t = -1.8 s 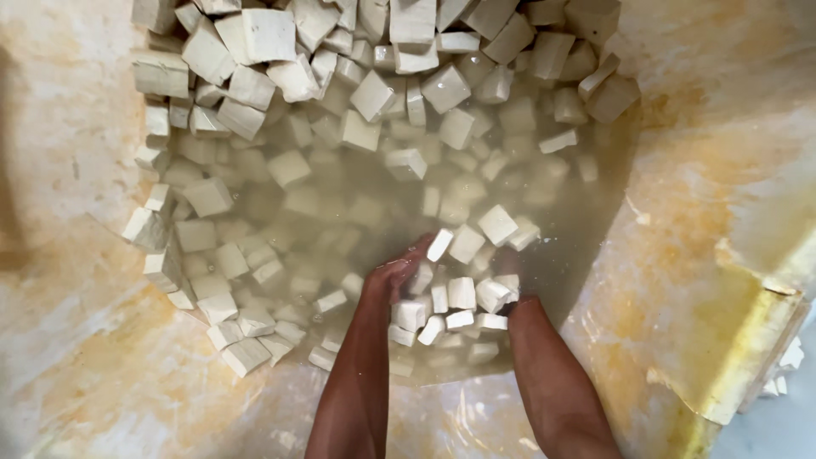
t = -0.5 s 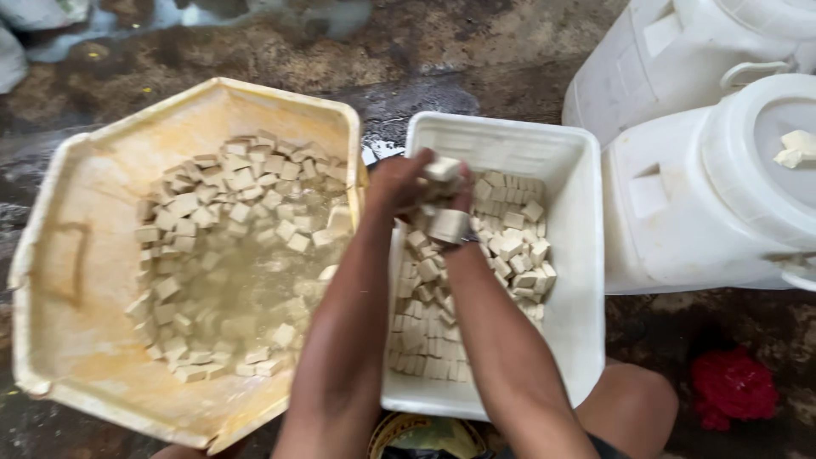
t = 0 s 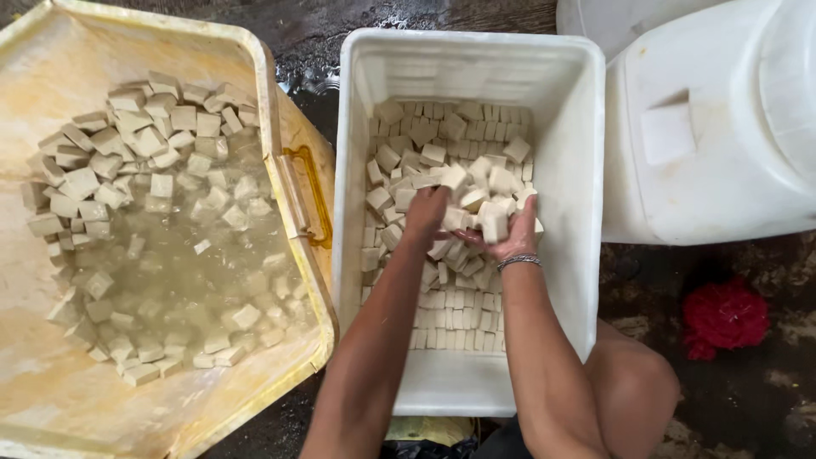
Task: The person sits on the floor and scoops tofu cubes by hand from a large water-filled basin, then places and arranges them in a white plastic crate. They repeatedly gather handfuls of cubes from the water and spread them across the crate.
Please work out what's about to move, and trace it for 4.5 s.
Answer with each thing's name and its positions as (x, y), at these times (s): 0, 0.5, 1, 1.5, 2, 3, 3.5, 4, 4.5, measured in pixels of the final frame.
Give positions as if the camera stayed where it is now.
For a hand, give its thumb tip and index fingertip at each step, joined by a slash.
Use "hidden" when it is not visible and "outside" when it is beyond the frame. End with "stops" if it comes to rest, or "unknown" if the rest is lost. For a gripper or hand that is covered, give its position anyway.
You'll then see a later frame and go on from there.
small stack of tofu cubes: hidden hidden (513, 204) (481, 212) (487, 208) (468, 223) (469, 224) (459, 299) (494, 327)
small stack of tofu cubes: hidden hidden hidden hidden hidden (435, 238) (420, 288) (445, 314) (475, 344)
left hand: (453, 182)/(440, 185) (349, 291)/(313, 249) (345, 299)/(325, 259) (344, 295)/(325, 258) (349, 298)/(330, 260) (458, 254)/(446, 239) (428, 284)/(422, 272) (438, 286)/(453, 274) (465, 302)/(484, 298)
right hand: (536, 185)/(489, 189) (555, 214)/(562, 208) (494, 198)/(512, 188) (470, 209)/(483, 194) (474, 211)/(489, 192) (461, 233)/(475, 202) (460, 225)/(477, 198) (457, 309)/(468, 282) (491, 329)/(501, 303)

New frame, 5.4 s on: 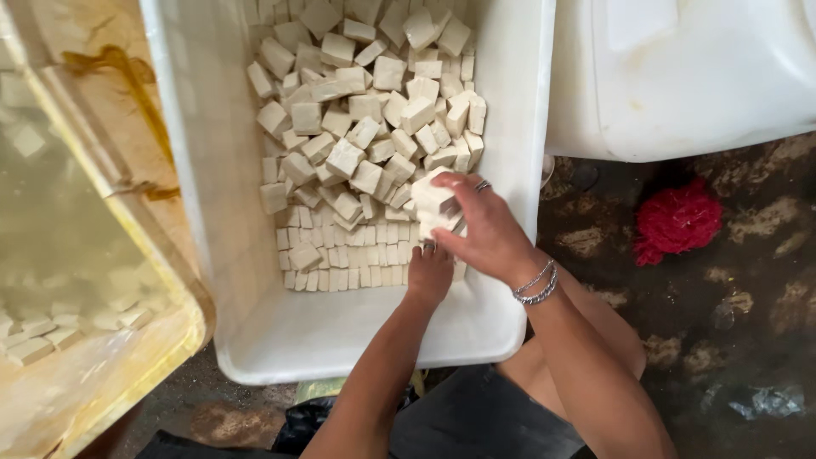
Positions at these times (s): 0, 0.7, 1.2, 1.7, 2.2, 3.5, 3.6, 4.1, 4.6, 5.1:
small stack of tofu cubes: (436, 204) (397, 276) (407, 270) (407, 271) (328, 268) stops
small stack of tofu cubes: (430, 246) (420, 270) (427, 274) (422, 275) (417, 276) (417, 276) (417, 276) hidden hidden hidden
small stack of tofu cubes: hidden hidden hidden hidden (310, 182) (324, 95) (329, 88) (329, 242) (366, 277) (343, 276)
left hand: (447, 263)/(448, 242) (425, 269)/(427, 267) (434, 280)/(436, 263) (442, 278)/(438, 269) (313, 238)/(310, 228) (327, 178)/(325, 166) (329, 187)/(327, 171) (373, 267)/(372, 243) (394, 287)/(385, 267) (376, 288)/(375, 266)
right hand: (439, 236)/(438, 185) (454, 276)/(438, 268) (455, 267)/(453, 261) (453, 273)/(447, 269) (382, 194)/(383, 175) (405, 126)/(432, 94) (403, 118)/(432, 85) (398, 260)/(382, 226) (411, 290)/(387, 277) (378, 289)/(376, 269)

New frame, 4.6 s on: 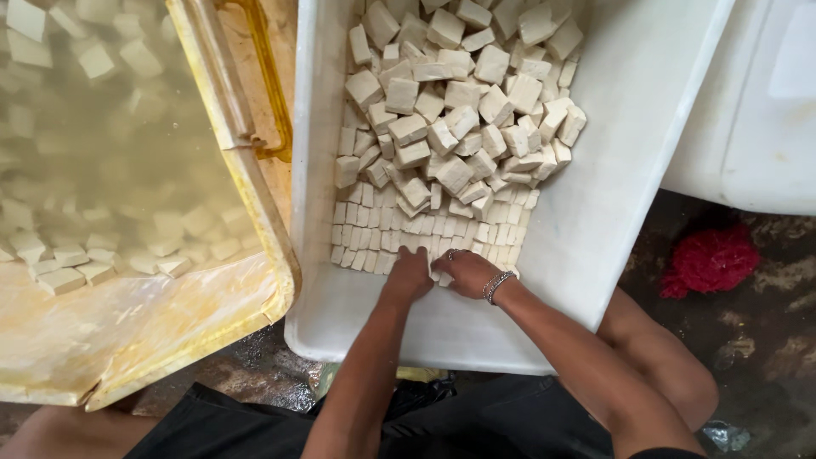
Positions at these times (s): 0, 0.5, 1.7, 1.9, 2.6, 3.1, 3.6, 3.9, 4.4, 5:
small stack of tofu cubes: (440, 273) (417, 268) (434, 274) stops
small stack of tofu cubes: hidden hidden (462, 181) (451, 172) (449, 98) (450, 103) (438, 131) (442, 134) (424, 225) hidden
small stack of tofu cubes: hidden hidden (419, 188) (387, 195) (409, 206) (408, 200) (396, 110) (407, 104) (426, 115) (417, 154)
left hand: (431, 278)/(424, 257) (413, 276)/(414, 254) (428, 187)/(407, 184) (406, 196)/(388, 183) (434, 224)/(424, 203) (425, 207)/(400, 189) (408, 99)/(404, 107) (428, 100)/(405, 111) (451, 121)/(415, 100) (431, 160)/(413, 125)
right hand: (449, 285)/(426, 268) (417, 279)/(417, 257) (453, 191)/(469, 179) (438, 183)/(455, 165) (449, 116)/(451, 84) (448, 137)/(451, 90) (418, 151)/(448, 113) (419, 159)/(457, 114) (415, 251)/(429, 201) (379, 265)/(375, 259)

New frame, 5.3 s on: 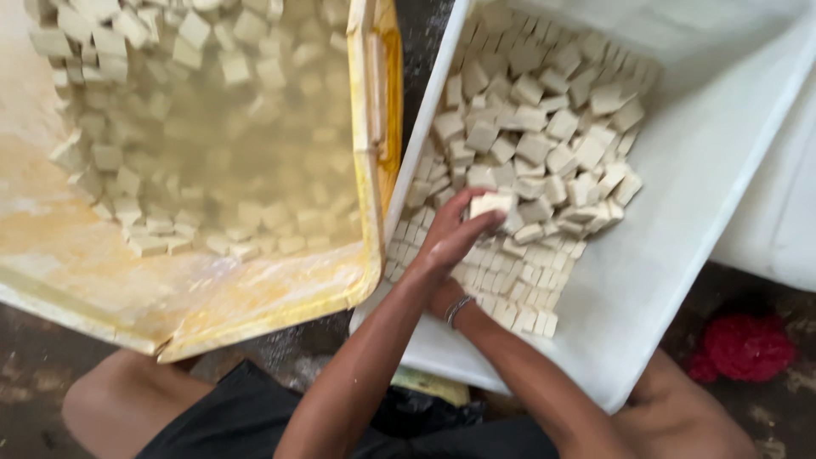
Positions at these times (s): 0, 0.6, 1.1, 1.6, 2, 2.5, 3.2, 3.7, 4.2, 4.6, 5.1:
small stack of tofu cubes: (492, 207) (489, 237) (493, 233) (419, 235) hidden hidden hidden hidden hidden hidden hidden
small stack of tofu cubes: hidden hidden hidden (491, 171) (476, 164) (440, 217) hidden hidden (430, 266) hidden hidden
left hand: (500, 216)/(495, 196) (474, 221)/(487, 219) (471, 217)/(483, 212) (422, 232)/(422, 224) (412, 265)/(403, 256) (429, 283)/(422, 278) (484, 287)/(433, 265) (491, 293)/(452, 267) (469, 285)/(454, 270) (422, 294)/(421, 281) (427, 248)/(428, 242)
right hand: (404, 287)/(403, 276) (481, 242)/(498, 223) (486, 240)/(507, 223) (471, 179)/(502, 155) (462, 186)/(481, 149) (431, 237)/(444, 198) (412, 277)/(408, 239) (389, 279)/(391, 269) (435, 249)/(429, 242) (419, 297)/(422, 277) (433, 303)/(437, 281)

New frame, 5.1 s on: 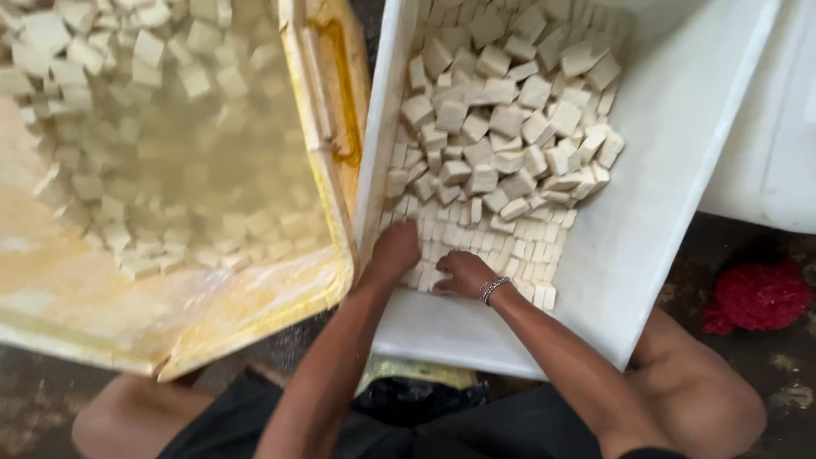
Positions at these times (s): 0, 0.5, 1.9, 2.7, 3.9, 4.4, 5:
small stack of tofu cubes: hidden hidden (568, 149) (573, 107) (502, 120) (522, 180) (528, 272)
left hand: (415, 235)/(416, 230) (409, 278)/(404, 264) (387, 171)/(377, 154) (394, 184)/(380, 166) (396, 182)/(381, 165) (396, 177)/(380, 162) (397, 164)/(380, 149)
right hand: (429, 290)/(432, 267) (452, 282)/(440, 258) (552, 167)/(551, 149) (554, 109)/(585, 96) (504, 143)/(493, 112) (536, 209)/(522, 166) (512, 270)/(517, 254)

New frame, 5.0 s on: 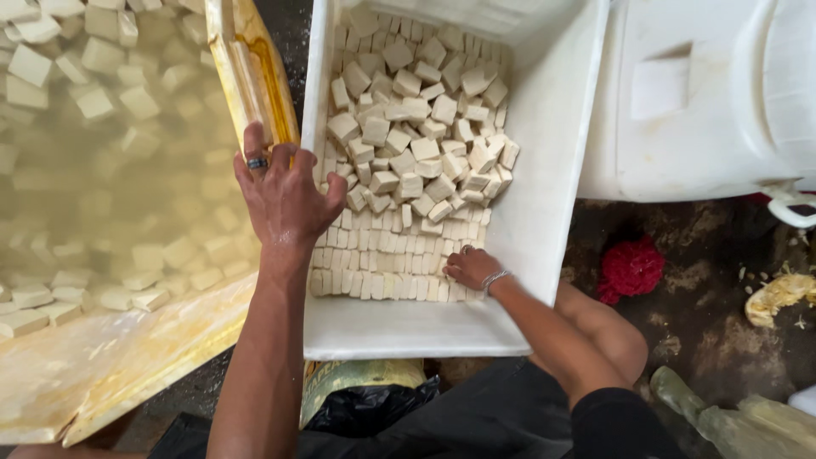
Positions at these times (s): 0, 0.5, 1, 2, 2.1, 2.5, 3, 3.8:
small stack of tofu cubes: hidden hidden hidden hidden (470, 189) (456, 163) (441, 163) (425, 138)
right hand: (442, 272)/(443, 258) (442, 279)/(449, 262) (442, 270)/(453, 263) (457, 223)/(455, 224) (462, 196)/(459, 187) (445, 163)/(460, 156) (428, 174)/(443, 159) (412, 151)/(434, 117)

